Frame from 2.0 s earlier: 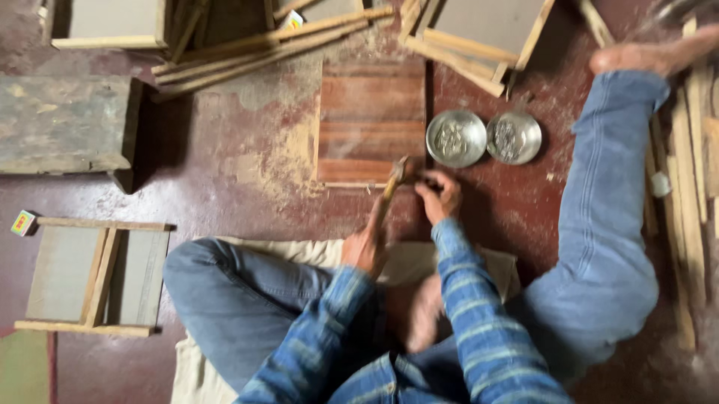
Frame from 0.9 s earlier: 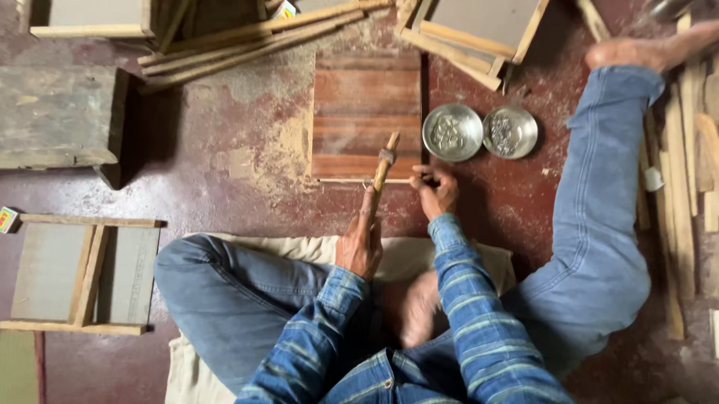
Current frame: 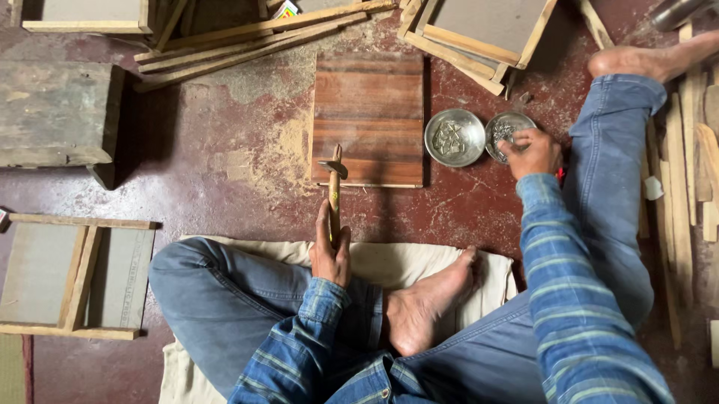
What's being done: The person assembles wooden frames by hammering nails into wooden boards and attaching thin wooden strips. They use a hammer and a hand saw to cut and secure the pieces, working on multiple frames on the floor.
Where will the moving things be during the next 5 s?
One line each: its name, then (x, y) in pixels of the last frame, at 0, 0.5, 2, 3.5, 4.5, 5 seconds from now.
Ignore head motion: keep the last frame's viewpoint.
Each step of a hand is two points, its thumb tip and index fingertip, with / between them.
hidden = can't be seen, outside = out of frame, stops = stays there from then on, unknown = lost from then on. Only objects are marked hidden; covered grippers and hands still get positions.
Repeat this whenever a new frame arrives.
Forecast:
hammer with wooden handle: (335, 193) (333, 194) (325, 196) (317, 200) (375, 195) (368, 184)
left hand: (345, 230)/(321, 200) (342, 231)/(319, 202) (337, 233)/(313, 205) (333, 231)/(306, 206) (372, 239)/(361, 202) (368, 234)/(352, 203)
right hand: (501, 146)/(514, 139) (513, 143)/(516, 140) (510, 148)/(516, 146) (382, 187)/(387, 186) stops

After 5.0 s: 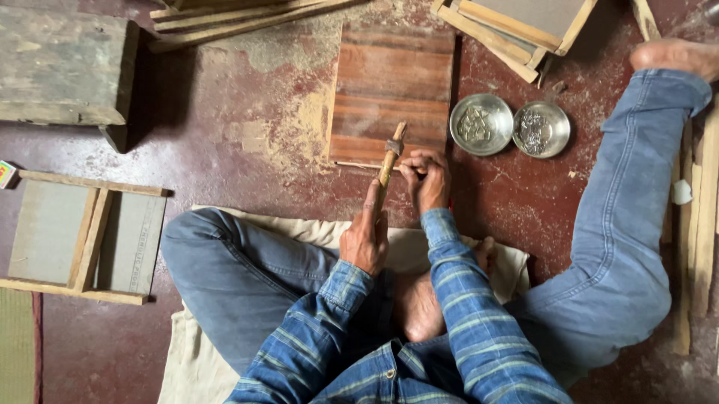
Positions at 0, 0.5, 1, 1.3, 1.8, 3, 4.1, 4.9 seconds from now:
hammer with wooden handle: (388, 167) (393, 177) (383, 168) (396, 186) (396, 172) (397, 174) (295, 184) (300, 187)
left hand: (383, 219)/(369, 186) (388, 222)/(377, 184) (380, 218)/(365, 186) (391, 229)/(382, 191) (386, 231)/(377, 196) (383, 233)/(379, 200) (315, 207)/(298, 198) (321, 208)/(302, 198)
right hand: (404, 171)/(407, 169) (413, 167)/(427, 155) (416, 167)/(428, 160) (416, 170)/(429, 162) (415, 175)/(428, 167) (414, 172)/(426, 162) (525, 130)/(538, 118) (523, 145)/(538, 130)

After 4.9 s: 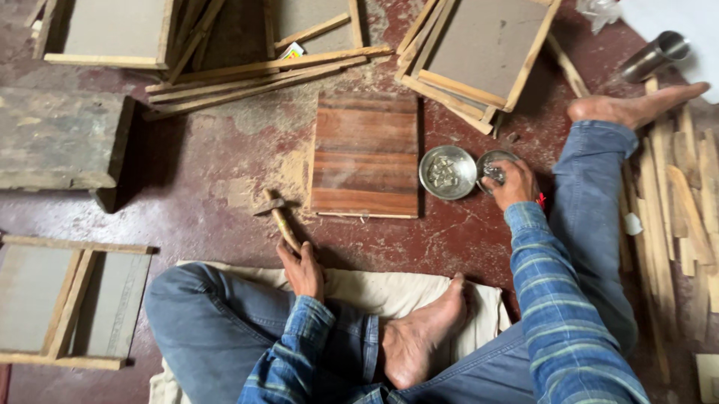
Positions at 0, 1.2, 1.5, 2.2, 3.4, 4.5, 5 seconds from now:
reddish-brown wood-grain board: (365, 155) (365, 155) (365, 155) (372, 154) (363, 227) (368, 167) (367, 174)
left hand: (305, 245)/(286, 236) (303, 239)/(283, 230) (305, 240)/(285, 231) (329, 194)/(312, 190) (282, 238)/(291, 235) (307, 193)/(308, 190) (293, 96)/(286, 76)
right hand: (487, 179)/(497, 165) (512, 176)/(515, 172) (511, 176)/(516, 173) (412, 219)/(426, 206) (455, 169)/(450, 161) (404, 231)/(407, 223) (403, 224)/(408, 219)

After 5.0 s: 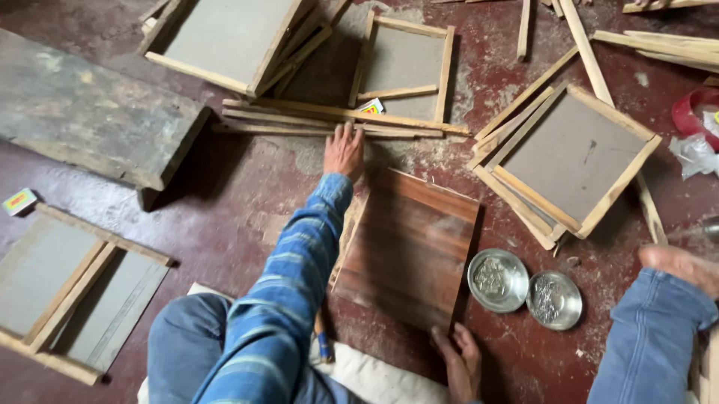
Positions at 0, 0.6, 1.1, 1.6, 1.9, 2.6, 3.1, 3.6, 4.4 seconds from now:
long thin wooden strip: (351, 114) (350, 107) (351, 108) (353, 118) (351, 122) (372, 111) stops
unfinished wooden frame with slanted strip: (402, 70) (402, 70) (402, 70) (402, 70) (402, 70) (407, 61) (396, 64) (390, 83) (390, 83)
left hand: (360, 147)/(361, 126) (356, 132)/(354, 100) (356, 133)/(354, 99) (350, 144)/(352, 111) (347, 144)/(352, 116) (354, 95)/(357, 77) (345, 95)/(352, 79) (372, 105)/(376, 85) (485, 138)/(477, 138)

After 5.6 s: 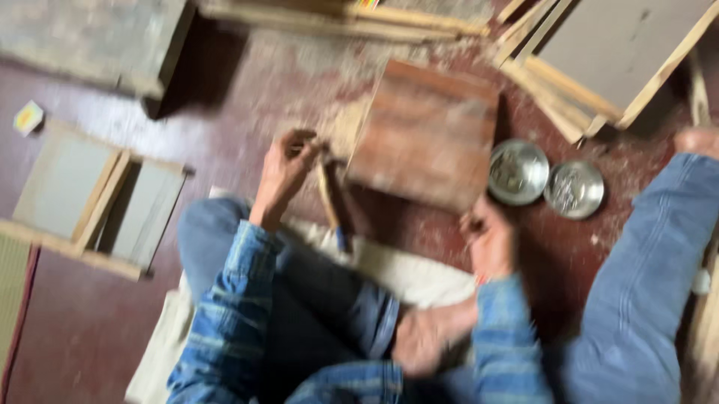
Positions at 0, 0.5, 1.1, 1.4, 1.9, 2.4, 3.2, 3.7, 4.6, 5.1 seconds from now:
hammer with wooden handle: (328, 196) (328, 196) (328, 196) (328, 196) (320, 193) (275, 160) (254, 158) stops
reddish-brown wood-grain board: (425, 135) (427, 84) (422, 130) (415, 142) (424, 133) (428, 142) (410, 158) (406, 149) (400, 147) (400, 147)
left hand: (318, 142)/(313, 135) (346, 96)/(341, 66) (339, 164)/(329, 143) (345, 213)/(331, 190) (329, 205)/(323, 184) (283, 171)/(261, 151) (341, 175)/(336, 166) (353, 160)/(343, 142) stops
right hand: (484, 203)/(479, 205) (518, 106)/(497, 125) (460, 196)/(457, 204) (445, 213)/(451, 205) (476, 198)/(477, 193) (479, 212)/(481, 195) (439, 228)/(458, 207) (436, 219)/(457, 197) (438, 216)/(452, 199) (442, 213)/(456, 196)

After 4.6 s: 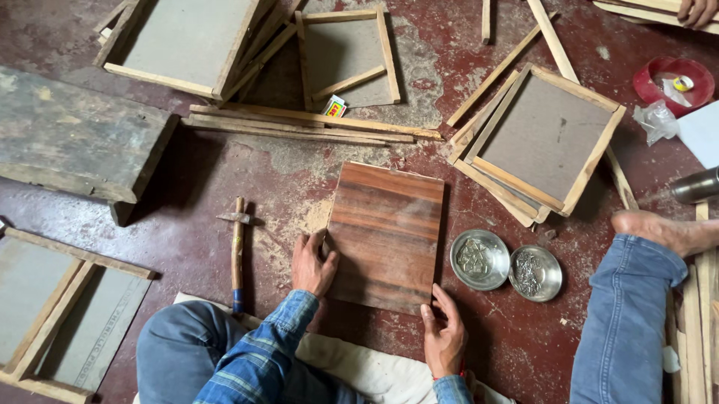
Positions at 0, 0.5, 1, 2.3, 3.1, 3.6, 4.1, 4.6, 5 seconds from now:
wooden frame with grey backing: (545, 139) (545, 139) (545, 139) (545, 139) (542, 117) (544, 132) (537, 126) stops
wooden frame with grey backing: (498, 189) (498, 189) (498, 189) (498, 189) (506, 163) (499, 186) (493, 179) stops
left hand: (333, 254)/(321, 231) (332, 252)/(322, 232) (336, 252)/(324, 230) (331, 252)/(320, 234) (328, 252)/(317, 236) (330, 251)/(319, 235) (329, 251)/(319, 235) (314, 116)/(305, 104) (309, 95)/(314, 82)
right hand: (422, 305)/(435, 287) (426, 302)/(438, 285) (433, 302)/(444, 282) (524, 202)/(521, 200) (565, 179)/(557, 177) (544, 201)/(537, 202) (535, 199)/(533, 199) (421, 239)/(431, 227) (412, 246)/(421, 230)

